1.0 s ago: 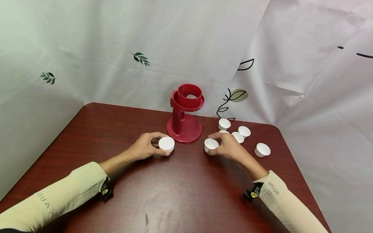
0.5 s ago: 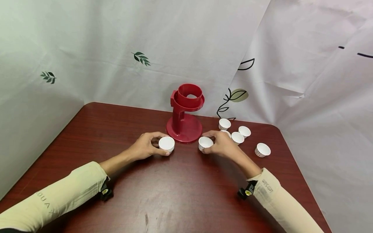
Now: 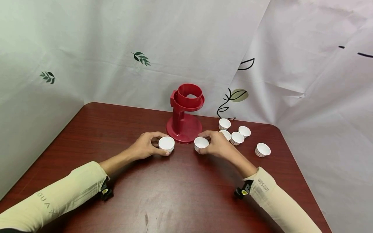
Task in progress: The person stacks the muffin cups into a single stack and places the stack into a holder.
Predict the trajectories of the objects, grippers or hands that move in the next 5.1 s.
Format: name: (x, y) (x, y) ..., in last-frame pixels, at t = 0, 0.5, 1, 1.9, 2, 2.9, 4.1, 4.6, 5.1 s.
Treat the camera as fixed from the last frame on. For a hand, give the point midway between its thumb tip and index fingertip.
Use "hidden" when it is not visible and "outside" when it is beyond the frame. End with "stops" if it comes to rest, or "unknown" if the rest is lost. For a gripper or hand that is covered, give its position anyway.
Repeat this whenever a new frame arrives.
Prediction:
white paper muffin cup: (202, 144) (199, 143) (194, 143) (187, 142) (186, 142) (180, 139) (170, 139) (168, 141) (167, 142)
right hand: (196, 145) (193, 144) (188, 144) (180, 143) (179, 143) (172, 139) (163, 139) (160, 141) (159, 144)

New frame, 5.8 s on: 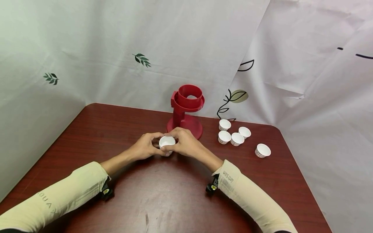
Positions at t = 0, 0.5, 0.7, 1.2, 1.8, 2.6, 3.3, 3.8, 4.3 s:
right hand: (159, 143) (162, 144) (162, 144) (162, 145) (162, 145) (164, 143) (170, 142) (175, 140) (183, 138)

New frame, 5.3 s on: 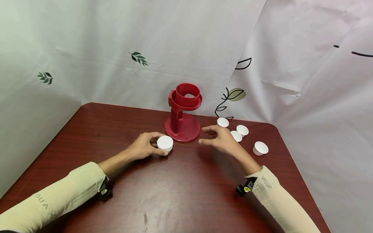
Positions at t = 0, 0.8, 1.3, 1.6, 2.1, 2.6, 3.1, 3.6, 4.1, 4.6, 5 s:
white paper muffin cup: (261, 148) (261, 148) (261, 148) (261, 148) (261, 148) (260, 149) (259, 147) (260, 141) (256, 134) (244, 131) (237, 131)
right hand: (199, 136) (217, 134) (234, 136) (243, 136) (254, 141) (258, 148) (258, 149) (256, 140) (252, 133) (239, 130) (233, 130)

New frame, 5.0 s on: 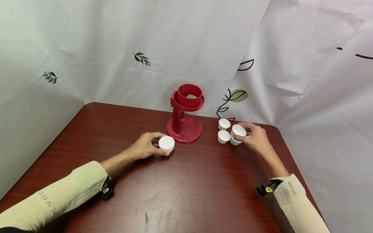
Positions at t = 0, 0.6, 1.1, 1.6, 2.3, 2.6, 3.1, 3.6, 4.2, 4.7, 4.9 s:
white paper muffin cup: (239, 132) (231, 133) (221, 135) (215, 135) (207, 135) (204, 135) (201, 133) (196, 134) (192, 135) (186, 136) (184, 137)
right hand: (235, 131) (226, 132) (216, 135) (210, 134) (202, 135) (199, 134) (196, 133) (191, 133) (186, 134) (179, 136) (177, 137)

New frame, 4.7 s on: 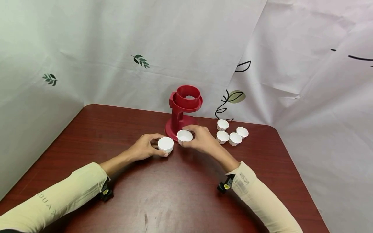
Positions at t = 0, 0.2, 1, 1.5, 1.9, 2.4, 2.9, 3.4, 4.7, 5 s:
white paper muffin cup: (185, 137) (182, 138) (175, 136) (169, 137) (167, 139) (166, 142) stops
right hand: (178, 137) (176, 138) (168, 136) (162, 137) (161, 139) (159, 143) stops

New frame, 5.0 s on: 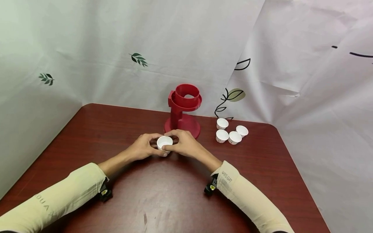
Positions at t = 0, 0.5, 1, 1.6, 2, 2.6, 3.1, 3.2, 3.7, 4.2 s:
right hand: (159, 143) (167, 139) (175, 138) (182, 137) (186, 137) (194, 135) (201, 133) (202, 133) (207, 131) (213, 131)

